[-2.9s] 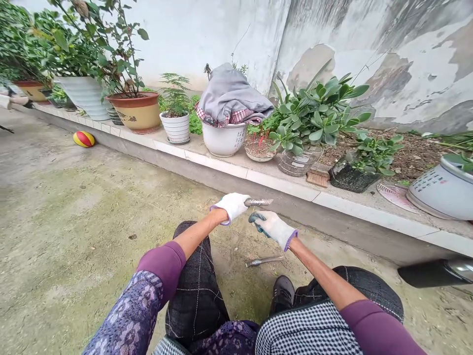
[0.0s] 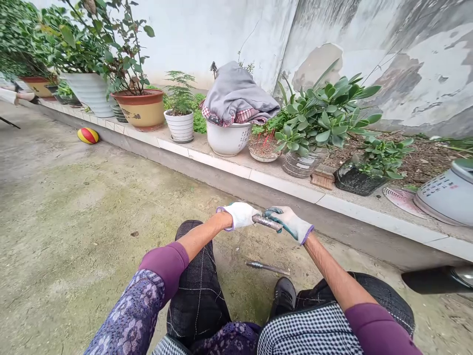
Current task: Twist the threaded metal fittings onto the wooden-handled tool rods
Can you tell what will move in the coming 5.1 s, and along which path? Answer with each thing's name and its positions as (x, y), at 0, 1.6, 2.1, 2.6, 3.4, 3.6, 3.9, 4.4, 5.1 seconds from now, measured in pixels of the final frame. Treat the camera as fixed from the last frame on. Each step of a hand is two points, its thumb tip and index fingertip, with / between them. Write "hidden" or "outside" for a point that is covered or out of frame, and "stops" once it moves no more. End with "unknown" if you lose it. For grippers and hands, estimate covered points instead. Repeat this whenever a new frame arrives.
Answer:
wooden rod with silvery wrapped end: hidden hidden (263, 203) (261, 205) (257, 209) (255, 204) (247, 213) (258, 216) (256, 220)
right hand: (267, 214)/(266, 217) (283, 219)/(279, 219) (274, 218)/(274, 221) (271, 217)/(270, 223) (267, 211)/(270, 217) (267, 212)/(266, 214) (263, 223)/(262, 227) (267, 213)/(268, 218) (270, 215)/(269, 219)

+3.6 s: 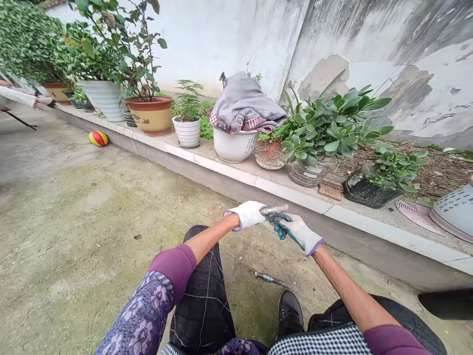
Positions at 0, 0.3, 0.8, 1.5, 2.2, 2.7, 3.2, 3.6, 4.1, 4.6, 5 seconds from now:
wooden rod with silvery wrapped end: (262, 212) (253, 221) (264, 225) (263, 229) (258, 220) (261, 207) (262, 214) (256, 211) (265, 221) (261, 211) (270, 202)
wooden rod with silvery wrapped end: (275, 281) (275, 281) (275, 281) (275, 281) (275, 281) (275, 281) (283, 257) hidden hidden hidden (282, 231)
left hand: (265, 218)/(264, 218) (254, 222)/(254, 224) (268, 227)/(266, 228) (260, 229)/(259, 229) (256, 220)/(257, 221) (262, 213)/(262, 214) (264, 218)/(261, 218) (256, 211)/(256, 213) (269, 225)/(268, 227) (263, 214)/(261, 217) (279, 216)/(281, 214)
right hand: (274, 222)/(273, 223) (270, 232)/(268, 236) (274, 222)/(276, 228) (277, 225)/(277, 229) (275, 223)/(273, 224) (272, 218)/(270, 221) (279, 215)/(275, 217) (268, 229)/(268, 232) (282, 221)/(281, 223) (272, 230)/(269, 228) (278, 227)/(273, 222)

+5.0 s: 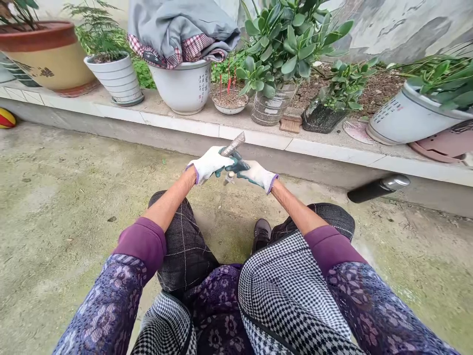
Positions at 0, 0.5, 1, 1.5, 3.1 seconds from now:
wooden rod with silvery wrapped end: (225, 152) (220, 143) (196, 139) (215, 157) (157, 153)
wooden rod with silvery wrapped end: (230, 178) (228, 187) (238, 168) (245, 168) (247, 177)
left hand: (235, 163)/(238, 161) (232, 152)/(231, 150) (211, 137)/(209, 138) (229, 164)/(225, 163) (156, 131)/(155, 140)
right hand: (239, 175)/(234, 171) (221, 184)/(226, 183) (233, 179)/(233, 176) (245, 178)/(246, 177) (246, 183)/(250, 179)

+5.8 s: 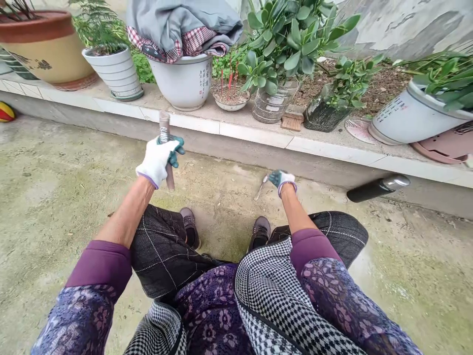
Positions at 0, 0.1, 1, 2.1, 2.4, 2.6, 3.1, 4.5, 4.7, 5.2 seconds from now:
wooden rod with silvery wrapped end: (167, 148) (177, 144) (218, 168) (232, 152) (224, 166) (226, 163) (219, 168) (225, 158) (229, 157) (219, 169)
left hand: (181, 143)/(180, 140) (192, 142)/(192, 140) (220, 169)/(219, 170) (237, 156)/(234, 157) (224, 166)/(225, 166) (230, 165)/(229, 164) (221, 168)/(222, 167) (227, 162)/(227, 158) (234, 171)/(235, 170) (215, 170)/(218, 167)

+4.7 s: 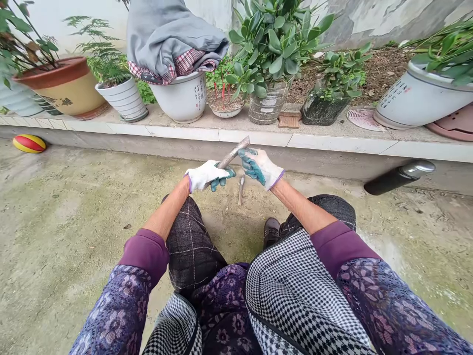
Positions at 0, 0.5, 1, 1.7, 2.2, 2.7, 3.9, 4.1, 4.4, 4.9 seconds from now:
wooden rod with silvery wrapped end: (225, 162) (219, 174) (210, 168) (208, 160) (215, 168) (210, 174) (218, 171) (210, 162) (213, 176) (205, 170)
left hand: (232, 174)/(233, 174) (215, 175)/(218, 172) (205, 169)/(210, 166) (214, 162)/(214, 161) (223, 173)/(220, 172) (214, 180)/(213, 179) (221, 173)/(222, 172) (214, 167)/(217, 165) (213, 178)/(214, 177) (207, 170)/(208, 172)
right hand: (236, 153)/(242, 158) (245, 155)/(243, 158) (234, 165)/(232, 167) (223, 176)/(222, 178) (234, 163)/(231, 168) (229, 166)/(228, 169) (233, 162)/(232, 164) (223, 177)/(223, 180) (233, 167)/(231, 170) (224, 180)/(223, 183)

